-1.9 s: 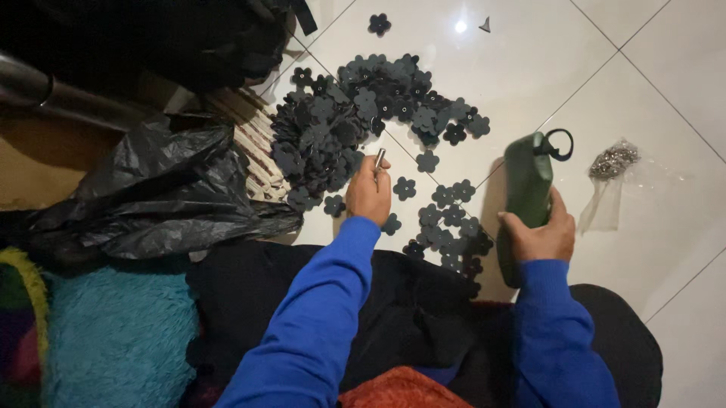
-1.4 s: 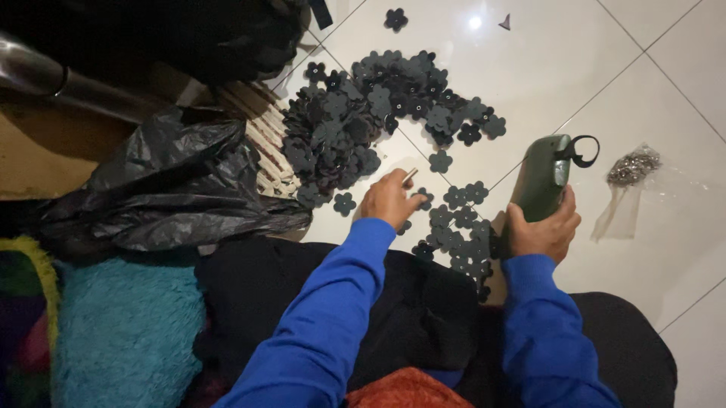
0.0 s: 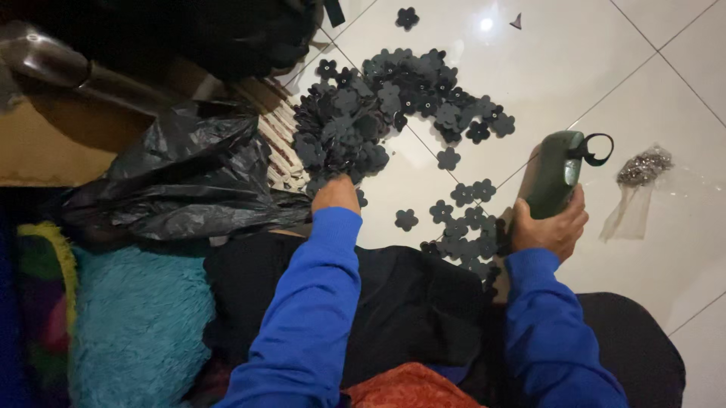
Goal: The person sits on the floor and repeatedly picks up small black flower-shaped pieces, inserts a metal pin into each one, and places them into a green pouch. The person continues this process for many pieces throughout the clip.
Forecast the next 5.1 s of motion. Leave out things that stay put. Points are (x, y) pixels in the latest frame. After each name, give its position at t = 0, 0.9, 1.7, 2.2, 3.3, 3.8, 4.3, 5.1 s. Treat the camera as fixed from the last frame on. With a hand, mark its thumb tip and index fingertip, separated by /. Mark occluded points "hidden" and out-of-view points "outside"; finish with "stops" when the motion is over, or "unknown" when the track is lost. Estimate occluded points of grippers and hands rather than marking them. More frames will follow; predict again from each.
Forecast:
green bottle with black loop strap: (551, 181) (550, 181) (551, 181) (551, 181) (547, 181) (503, 186) (468, 204) (485, 199)
metal punch rod: hidden (391, 151) (398, 159) (399, 159) (418, 178) (426, 179) stops
black flower-shaped piece: (360, 198) (418, 179) stops
left hand: (344, 188)/(344, 189) (406, 162)/(400, 145) (410, 159)/(402, 146) (407, 159)/(401, 146) (427, 179)/(425, 172) (434, 178)/(434, 171) stops
right hand: (520, 203)/(579, 186) (518, 204)/(578, 187) (518, 206)/(577, 188) (518, 206)/(578, 188) (519, 205)/(576, 188) (482, 240)/(522, 196) (457, 249)/(498, 193) (456, 248)/(515, 197)

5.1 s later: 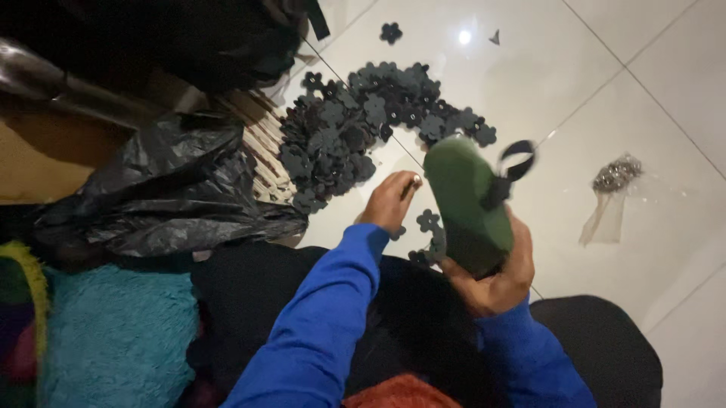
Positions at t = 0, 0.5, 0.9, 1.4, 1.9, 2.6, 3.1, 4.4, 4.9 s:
green bottle with black loop strap: (470, 207) (473, 191) (546, 197) (538, 192) (538, 190) (538, 189) (538, 189) (464, 211) (445, 205)
metal punch rod: (411, 186) (410, 186) (385, 165) (391, 175) (396, 179) (387, 168) (387, 168) (412, 195) (396, 180)
left hand: (417, 186)/(417, 178) (416, 187)/(416, 178) (396, 175)/(399, 169) (407, 192)/(392, 187) (405, 189)/(395, 185) (398, 170)/(394, 156) (399, 171)/(395, 156) (415, 197)/(418, 189) (415, 197)/(420, 189)
right hand: (444, 257)/(499, 205) (457, 237)/(490, 202) (521, 212)/(562, 203) (510, 214)/(566, 199) (508, 216)/(563, 200) (509, 214)/(564, 200) (509, 214)/(565, 201) (439, 254)/(474, 208) (434, 253)/(470, 204)

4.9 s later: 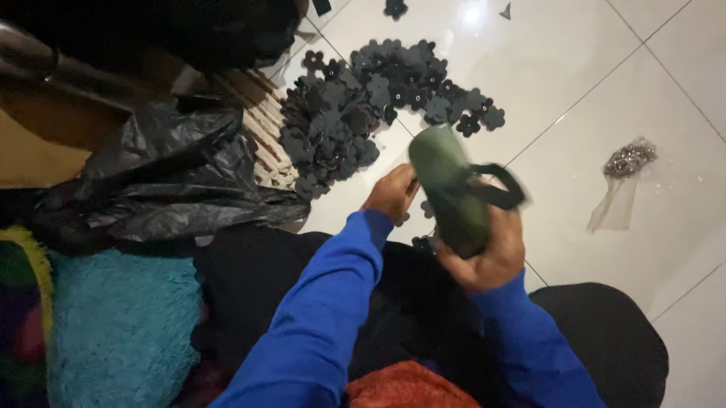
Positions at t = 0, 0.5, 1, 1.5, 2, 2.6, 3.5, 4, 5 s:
green bottle with black loop strap: (450, 190) (543, 170) (536, 171) stops
metal punch rod: (400, 164) (385, 149) (406, 162) (436, 183) (395, 188) (372, 145) (345, 143) (375, 156) (389, 160)
black flower-shaped piece: (410, 177) (410, 177) (414, 179) (442, 199) stops
black flower-shaped piece: hidden hidden hidden hidden hidden hidden (368, 153) (401, 170) (405, 179)
left hand: (420, 182)/(424, 173) (398, 153)/(392, 156) (414, 176)/(401, 171) (443, 195)/(425, 195) (394, 218)/(385, 201) (378, 162)/(363, 152) (363, 156)/(350, 160) (396, 168)/(378, 171) (402, 177)/(385, 176)
right hand: (438, 238)/(477, 189) (514, 195)/(569, 169) (509, 195)/(565, 175) stops

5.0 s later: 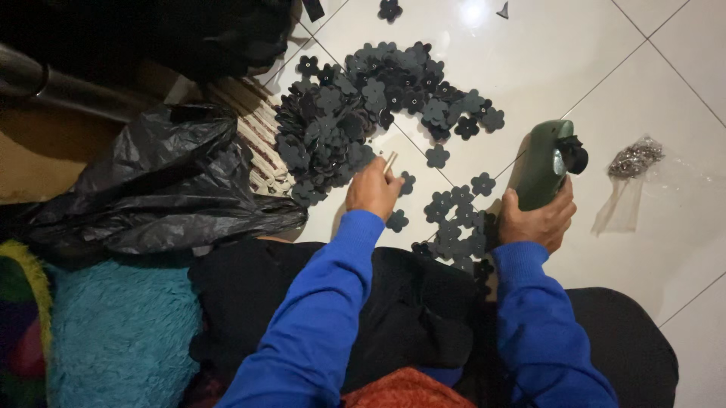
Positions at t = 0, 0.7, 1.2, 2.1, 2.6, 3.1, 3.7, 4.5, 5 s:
green bottle with black loop strap: (539, 169) (541, 168) (538, 167) (539, 167) (538, 167) (508, 165) (454, 202) (542, 184) (533, 175)
metal punch rod: (389, 163) (382, 163) (382, 162) (382, 160) (396, 178) (409, 184) (397, 171) (383, 155) (392, 165)
left hand: (402, 180)/(385, 179) (397, 165)/(389, 157) (394, 163)/(389, 152) (396, 164)/(392, 155) (404, 183)/(406, 172) (415, 185)/(417, 176) (415, 182)/(417, 174) (399, 164)/(396, 158) (409, 184)/(390, 177)
right hand: (509, 194)/(568, 176) (509, 193)/(567, 174) (509, 193)/(568, 175) (509, 195)/(567, 176) (506, 193)/(565, 174) (480, 201)/(534, 166) (441, 254)/(487, 197) (513, 210)/(563, 185) (504, 203)/(563, 181)

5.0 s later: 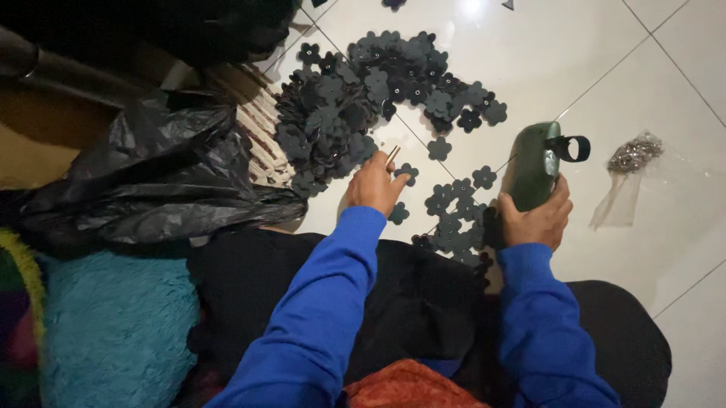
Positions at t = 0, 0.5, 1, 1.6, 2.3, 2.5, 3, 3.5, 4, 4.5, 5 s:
green bottle with black loop strap: (532, 170) (531, 169) (531, 168) (531, 169) (531, 169) (531, 169) (530, 168) (455, 195) (440, 190) (540, 176) (541, 167)
metal punch rod: (391, 158) (399, 163) (377, 142) (385, 150) (387, 149) (387, 149) (408, 172) (402, 163) (396, 155) stops
left hand: (408, 177)/(389, 170) (405, 171)/(394, 174) (390, 146)/(389, 137) (401, 149)/(393, 140) (401, 153)/(396, 146) (402, 155)/(397, 149) (415, 176)/(416, 168) (418, 177)/(422, 167) (419, 174)/(424, 168) (403, 159)/(393, 155) (413, 176)/(391, 163)
right hand: (502, 197)/(561, 176) (501, 196)/(560, 176) (501, 196)/(559, 176) (500, 196)/(559, 176) (499, 196)/(558, 177) (499, 195)/(558, 177) (501, 193)/(559, 176) (434, 236)/(479, 190) (435, 240)/(468, 188) (517, 198)/(568, 173) (517, 197)/(568, 180)

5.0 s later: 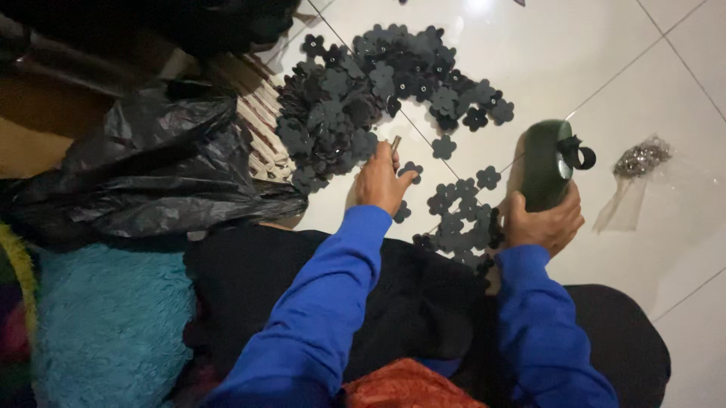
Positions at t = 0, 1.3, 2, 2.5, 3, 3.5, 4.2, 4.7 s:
metal punch rod: (395, 147) (397, 183) (377, 155) (353, 128) (353, 129) (379, 137) (385, 136) (385, 136)
black flower-shaped piece: (411, 172) (446, 193) stops
black flower-shaped piece: hidden hidden hidden (368, 145) (369, 146) (385, 137) (408, 163) (408, 163)
left hand: (415, 174)/(393, 160) (403, 197)/(389, 191) (390, 177)/(372, 168) (369, 150)/(351, 140) (356, 138)/(348, 138) (386, 145)/(376, 144) (398, 142)/(394, 131) (396, 141)/(394, 133)

